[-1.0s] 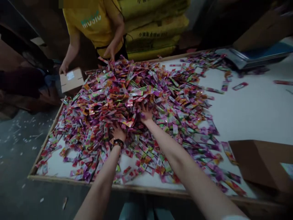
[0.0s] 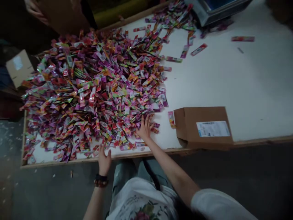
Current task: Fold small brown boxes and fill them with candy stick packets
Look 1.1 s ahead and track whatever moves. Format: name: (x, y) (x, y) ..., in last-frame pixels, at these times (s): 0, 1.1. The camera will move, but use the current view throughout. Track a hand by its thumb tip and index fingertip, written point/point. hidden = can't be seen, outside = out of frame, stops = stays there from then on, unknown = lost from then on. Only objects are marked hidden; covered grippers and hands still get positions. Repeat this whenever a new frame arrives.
pile of candy stick packets: (94, 92) (82, 96)
left hand: (108, 149)/(105, 144) (124, 144)/(127, 142)

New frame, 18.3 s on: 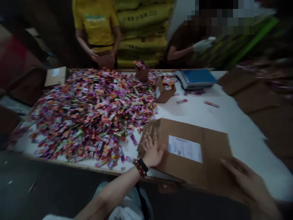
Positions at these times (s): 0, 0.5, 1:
stack of flattened brown boxes: (190, 154) (155, 148) (155, 148)
left hand: (165, 145)/(155, 133) (49, 153)/(56, 153) (59, 149)/(64, 147)

